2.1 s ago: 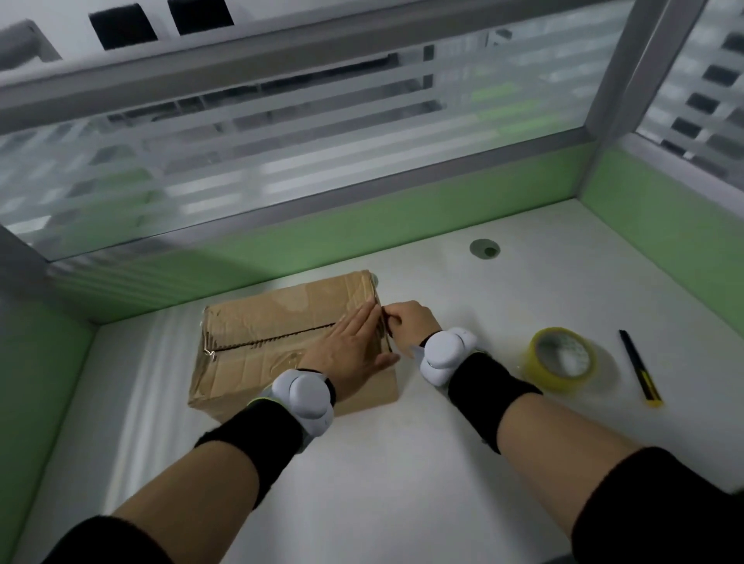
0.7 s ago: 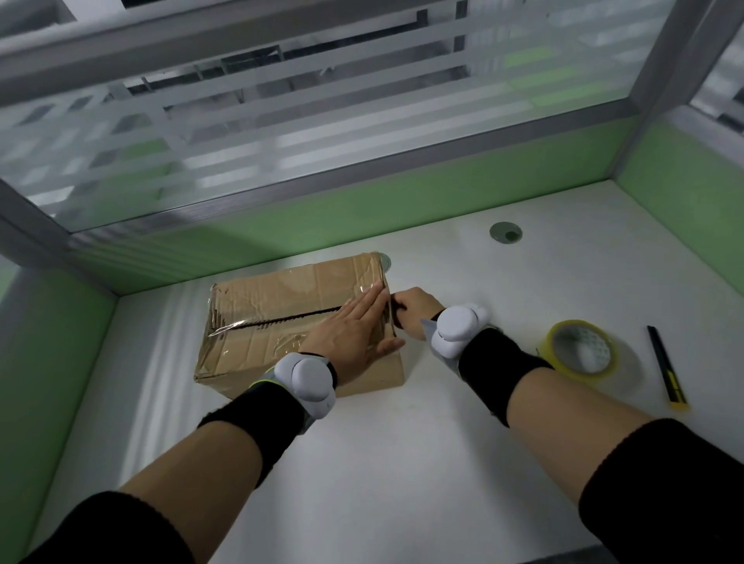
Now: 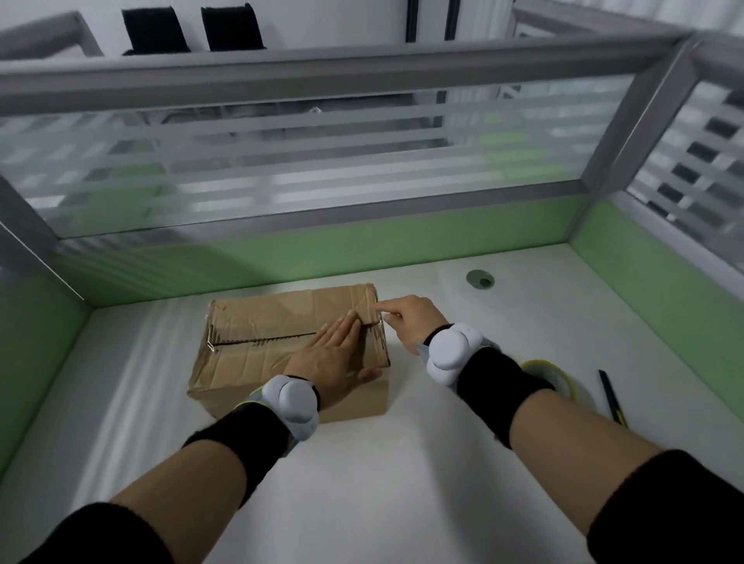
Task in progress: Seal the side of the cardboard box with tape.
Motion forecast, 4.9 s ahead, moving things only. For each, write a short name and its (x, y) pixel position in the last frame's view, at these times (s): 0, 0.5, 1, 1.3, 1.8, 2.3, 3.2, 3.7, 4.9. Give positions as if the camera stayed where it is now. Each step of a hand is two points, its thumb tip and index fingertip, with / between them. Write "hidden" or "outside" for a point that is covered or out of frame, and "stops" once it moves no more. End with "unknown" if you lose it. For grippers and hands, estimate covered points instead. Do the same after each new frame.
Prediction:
left hand: (383, 363)/(360, 307) (382, 365)/(360, 310) (379, 364)/(358, 311) (369, 364)/(353, 315) (345, 366)/(334, 321) (324, 368)/(315, 323) (292, 370)/(289, 327) (251, 360)/(260, 329) (225, 365)/(226, 332)
right hand: (388, 313)/(374, 309) (386, 332)/(372, 326) (373, 338)/(365, 329) (375, 342)/(366, 337) (347, 337)/(335, 327) (329, 344)/(318, 331) (327, 344)/(318, 327) (319, 345)/(306, 332) (298, 350)/(286, 334)

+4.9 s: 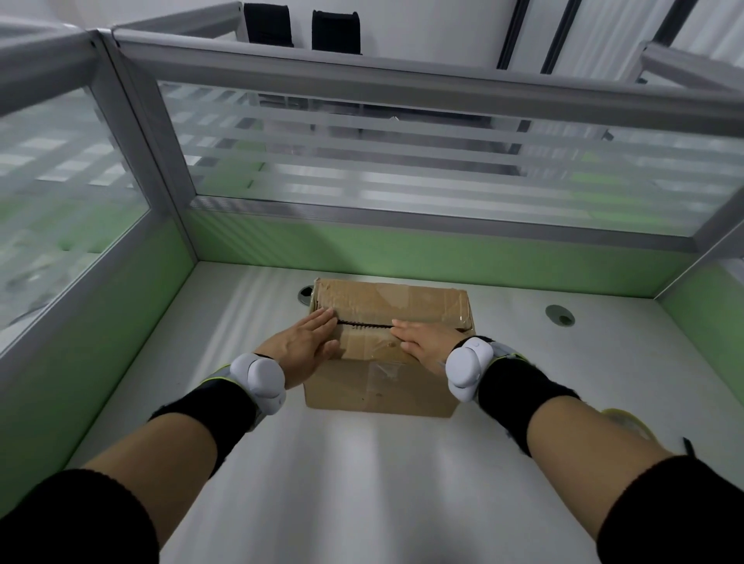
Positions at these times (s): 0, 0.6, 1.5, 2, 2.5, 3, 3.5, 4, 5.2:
left hand: (335, 337)/(337, 308) (307, 326)/(316, 314) (311, 332)/(324, 321) (309, 330)/(323, 321) (310, 329)/(323, 326) (369, 366)/(382, 334) (373, 354)/(384, 332) (371, 355)/(382, 333) (316, 329)/(313, 341)
right hand: (403, 339)/(388, 323) (379, 336)/(366, 322) (338, 338)/(326, 319) (324, 334)/(317, 310) (330, 343)/(321, 327) (405, 298)/(409, 285) (418, 292)/(414, 290) (425, 297)/(415, 294) (346, 349)/(321, 322)

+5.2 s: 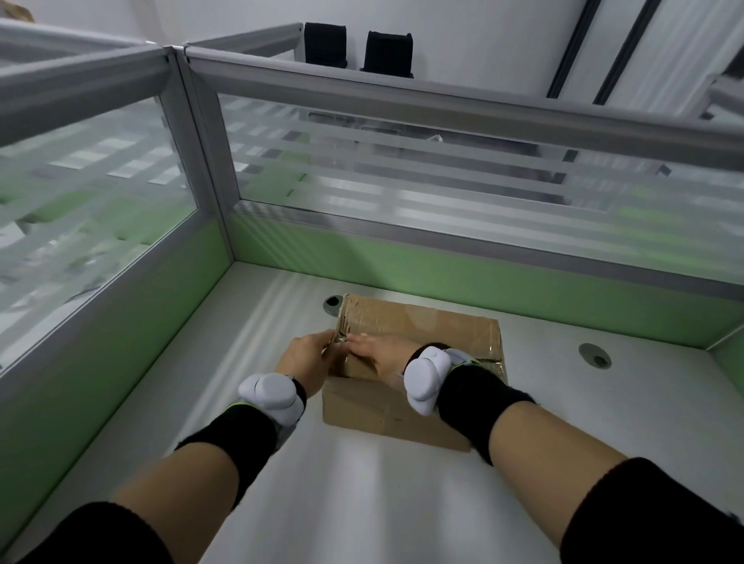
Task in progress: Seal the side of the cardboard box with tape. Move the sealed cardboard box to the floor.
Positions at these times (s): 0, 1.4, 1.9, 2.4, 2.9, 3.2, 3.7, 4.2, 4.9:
brown cardboard box: (414, 370) (414, 370) (414, 370) (414, 370) (410, 370) (408, 368) (440, 346) (563, 274) outside
left hand: (338, 341)/(333, 353) (431, 366)/(436, 354) (434, 367)/(436, 358) (371, 368)/(342, 321) (349, 408)/(316, 354) (354, 402)/(335, 360) (372, 364)/(363, 336) (489, 277)/(474, 253) outside
right hand: (365, 365)/(343, 335) (492, 383)/(467, 353) (497, 383)/(476, 359) (508, 418)/(513, 361) (475, 445)/(489, 381) (466, 425)/(480, 388) (502, 390)/(515, 359) (649, 327)/(658, 302) outside

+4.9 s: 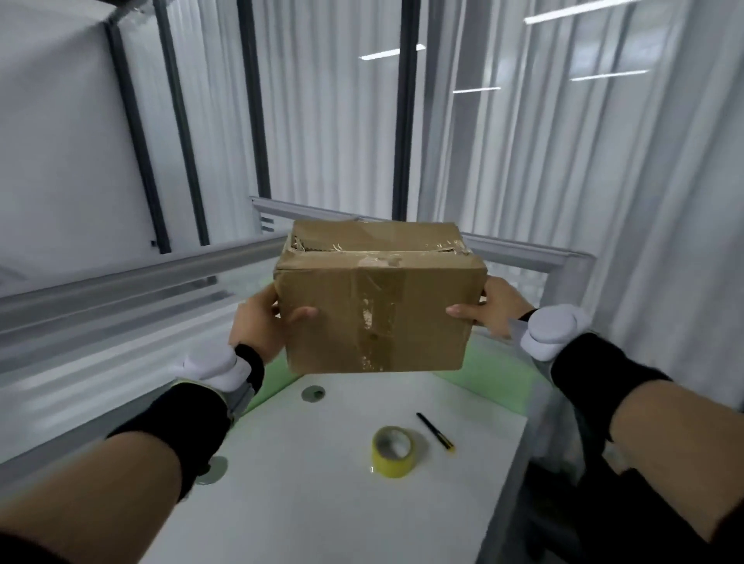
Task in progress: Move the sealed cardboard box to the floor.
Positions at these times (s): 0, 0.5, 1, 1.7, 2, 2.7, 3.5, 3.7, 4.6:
brown cardboard box: (379, 298) outside hidden hidden hidden hidden hidden hidden hidden
left hand: (317, 305)/(304, 285) (674, 345)/(640, 313) unknown
right hand: (444, 308)/(449, 289) outside unknown

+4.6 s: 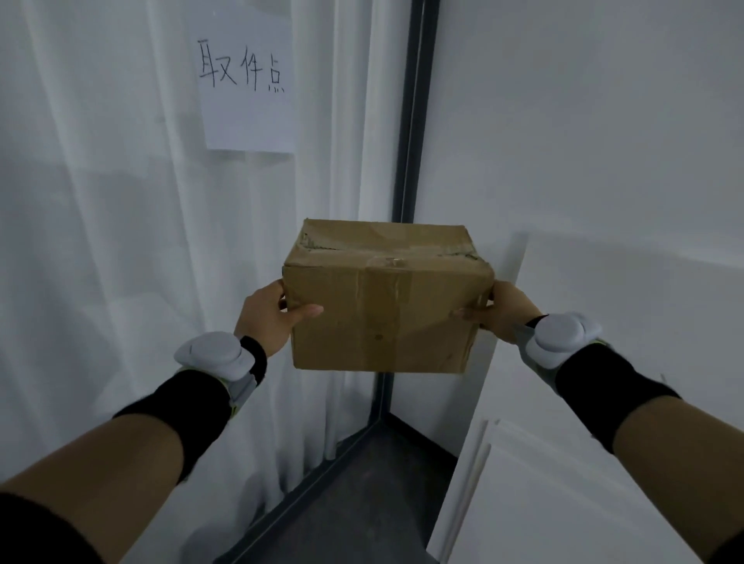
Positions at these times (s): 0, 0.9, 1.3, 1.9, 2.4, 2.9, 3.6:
brown cardboard box: (387, 297) (334, 342) (317, 427) (310, 518) (307, 536) stops
left hand: (324, 302)/(309, 286) (307, 371)/(289, 367) (292, 468)/(276, 467) (292, 563)/(281, 563) outside outside outside
right hand: (447, 309)/(464, 287) (371, 337)/(369, 328) (353, 419)/(350, 406) (342, 508)/(337, 493) (337, 523)/(332, 513) (338, 525)/(335, 517) (345, 522)/(341, 517)

